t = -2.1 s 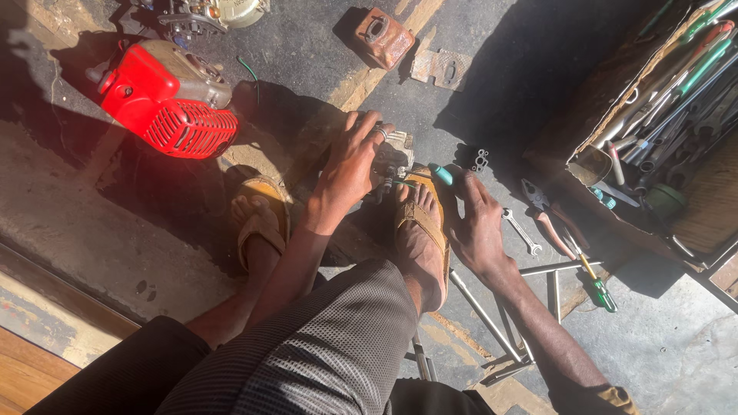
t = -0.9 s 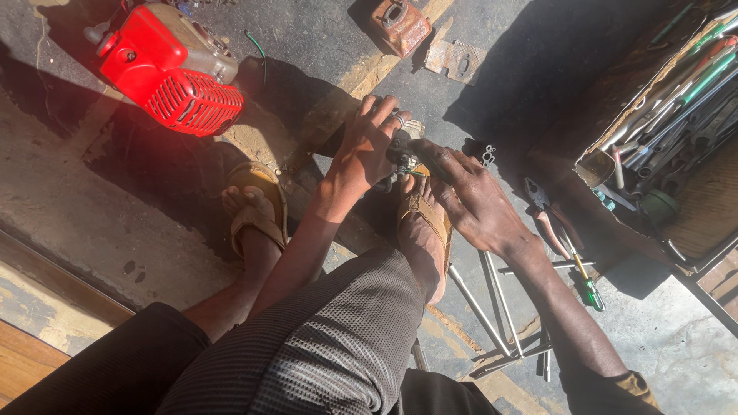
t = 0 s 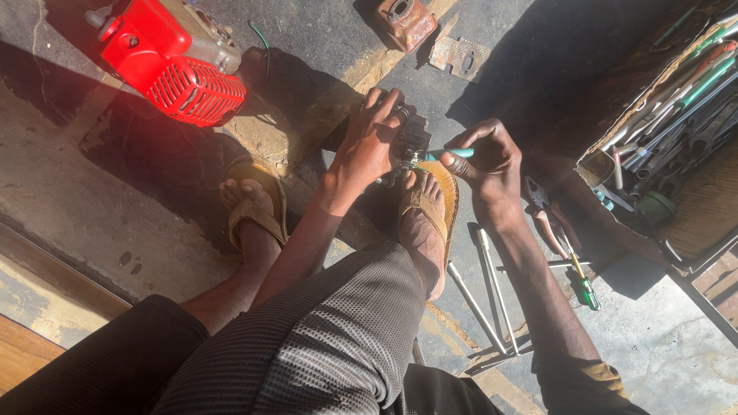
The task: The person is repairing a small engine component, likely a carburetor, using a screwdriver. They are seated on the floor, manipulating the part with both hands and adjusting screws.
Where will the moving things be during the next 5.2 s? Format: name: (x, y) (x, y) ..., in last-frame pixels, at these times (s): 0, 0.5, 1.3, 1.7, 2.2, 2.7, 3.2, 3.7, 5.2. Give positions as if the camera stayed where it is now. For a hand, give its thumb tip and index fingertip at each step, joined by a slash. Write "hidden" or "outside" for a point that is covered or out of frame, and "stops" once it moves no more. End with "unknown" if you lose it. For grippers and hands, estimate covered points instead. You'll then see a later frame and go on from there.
teal-handled screwdriver: (450, 154) (435, 155) (442, 151) (436, 157) (438, 148) (447, 147) (433, 152) (430, 159) (441, 149)
left hand: (409, 145)/(409, 109) (403, 147)/(412, 109) (399, 145)/(415, 105) (388, 160)/(406, 120) (393, 155)/(408, 115) (390, 149)/(406, 113) (392, 155)/(410, 116) (396, 138)/(409, 104) (406, 141)/(410, 105)
right hand: (440, 156)/(460, 141) (430, 165)/(442, 143) (434, 155)/(444, 135) (419, 167)/(426, 146) (440, 157)/(443, 136) (432, 155)/(437, 125) (417, 173)/(421, 136) (427, 164)/(432, 144) (417, 166)/(425, 143)

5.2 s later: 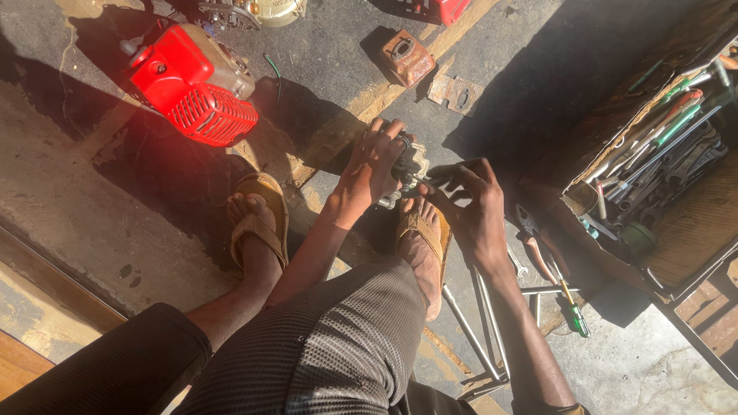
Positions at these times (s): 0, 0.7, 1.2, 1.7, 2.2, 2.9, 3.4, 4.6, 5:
teal-handled screwdriver: (441, 174) (433, 183) (441, 186) (445, 175) (437, 177) (443, 171) (437, 177) (406, 172) (421, 168)
small metal engine block: (407, 166) (404, 171) (403, 169) (405, 166) (403, 165) (404, 164) (405, 161) (393, 175) (395, 180)
left hand: (406, 165)/(412, 133) (393, 179)/(409, 142) (393, 179)/(408, 144) (396, 173)/(411, 139) (389, 176)/(408, 141) (400, 166)/(411, 137) (391, 177)/(408, 138) (401, 162)/(414, 145) (396, 168)/(416, 147)
right hand: (418, 189)/(426, 169) (415, 196)/(418, 170) (424, 187)/(432, 165) (441, 178)/(447, 156) (430, 181)/(428, 162) (441, 180)/(446, 152) (417, 189)/(437, 174) (401, 180)/(395, 162) (402, 180)/(394, 178)

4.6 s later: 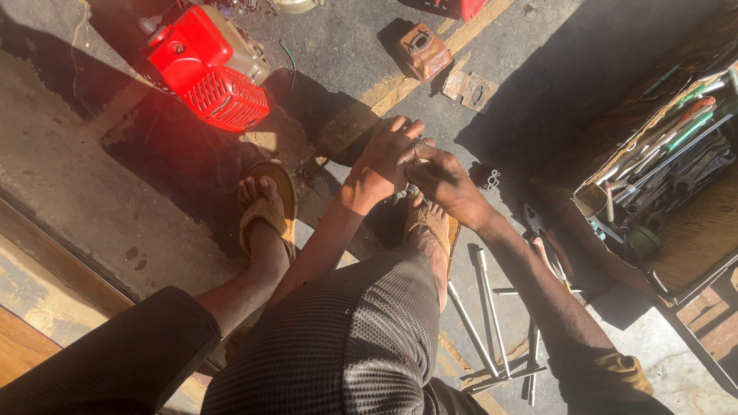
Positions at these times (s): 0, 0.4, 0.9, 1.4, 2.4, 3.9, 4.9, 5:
teal-handled screwdriver: (422, 165) (438, 161) (461, 156) (487, 150) (460, 133) (443, 144) (434, 129) (436, 129)
small metal engine block: (408, 168) (409, 173) (414, 169) (405, 165) (401, 149) (422, 131) (413, 138) (410, 138)
left hand: (416, 155)/(430, 138) (410, 161)/(432, 141) (407, 177)/(425, 142) (388, 183)/(412, 149) (400, 190)/(419, 119) (441, 151)/(453, 141) (435, 153)/(440, 141) (430, 157)/(433, 146)
right hand: (417, 174)/(412, 155) (419, 173)/(411, 170) (426, 176)/(412, 167) (486, 133)/(480, 128) (475, 136)/(454, 145) (469, 181)/(459, 162) (442, 163)/(445, 145) (437, 178)/(429, 166)

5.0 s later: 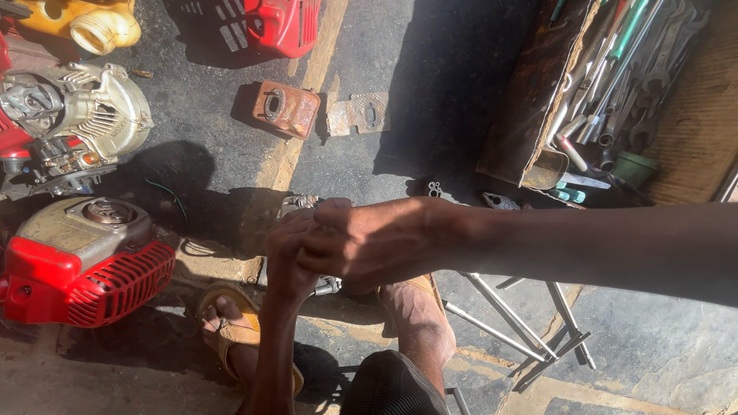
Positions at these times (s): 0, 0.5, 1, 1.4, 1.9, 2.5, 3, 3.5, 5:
teal-handled screwdriver: (330, 210) (333, 216) (328, 229) (326, 223) (331, 220) (337, 216) (336, 217) (339, 210) (340, 234)
small metal engine block: (307, 240) (308, 241) (312, 240) (310, 239) (309, 237) (315, 239) (315, 241) (313, 237) (293, 253)
left hand: (339, 243)/(335, 233) (342, 236)/(339, 224) (341, 233)/(338, 228) (339, 228)/(338, 224) (341, 229)/(339, 216) (335, 226)/(341, 217) (341, 229)/(342, 220) (339, 226)/(340, 217) (333, 223)/(338, 219)
right hand: (362, 253)/(348, 244) (350, 255)/(354, 246) (379, 255)/(375, 249) (370, 248)/(351, 229) (369, 259)/(312, 239) (372, 241)/(336, 224) (357, 243)/(330, 224) (335, 261)/(322, 238) (372, 227)/(344, 215)

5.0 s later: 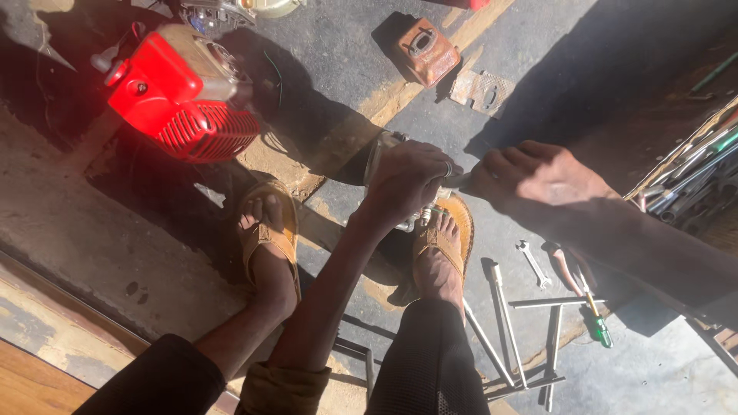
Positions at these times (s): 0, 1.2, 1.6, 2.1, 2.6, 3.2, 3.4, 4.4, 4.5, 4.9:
teal-handled screwdriver: (457, 181) (448, 172) (452, 167) (452, 157) (456, 153) (477, 186) (465, 197) (453, 179) (476, 167) (468, 188)
small metal engine block: (398, 180) (393, 179) (409, 182) (403, 178) (404, 176) (401, 186) (398, 189) (388, 183) (414, 176) (411, 189)
left hand: (451, 169)/(460, 167) (439, 173)/(448, 170) (445, 165)/(448, 168) (446, 163)/(451, 160) (446, 157)/(450, 151) (453, 171)/(458, 164) (433, 173)/(433, 173) (414, 174)/(425, 163) (442, 170)/(449, 164) (444, 181)/(455, 175)
right hand: (496, 186)/(475, 165) (479, 199)/(454, 164) (470, 187)/(453, 153) (519, 187)/(474, 173) (461, 195)/(468, 169) (474, 197)/(457, 151) (473, 192)/(458, 145) (487, 229)/(483, 184) (470, 228)/(464, 185) (460, 209)/(464, 177)

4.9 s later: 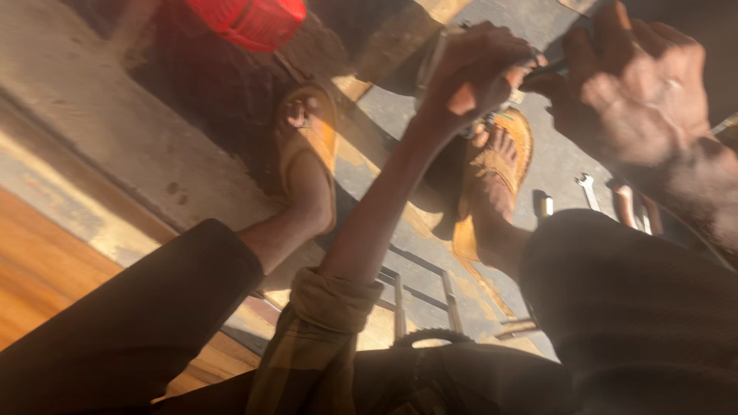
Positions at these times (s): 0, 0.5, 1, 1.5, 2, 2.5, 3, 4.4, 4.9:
teal-handled screwdriver: (567, 58) (580, 30) hidden hidden hidden hidden hidden hidden hidden
small metal engine block: (475, 81) (471, 70) (485, 83) (478, 102) (482, 100) (483, 102) (493, 88) (465, 69) (471, 68)
left hand: (516, 72)/(535, 61) (504, 61)/(523, 61) (516, 88)/(538, 67) (468, 162)/(519, 67) (480, 127)/(515, 77) (476, 108)/(508, 62) (491, 116)/(509, 26) (479, 107)/(483, 22) (476, 109)/(476, 75)
right hand: (549, 90)/(567, 41) (532, 51)/(573, 40) (519, 85)/(515, 70) (500, 108)/(473, 112) (509, 104)/(504, 108) (522, 76)/(518, 81) (548, 106)/(518, 64) (478, 88)/(462, 83) (503, 85)/(492, 107)

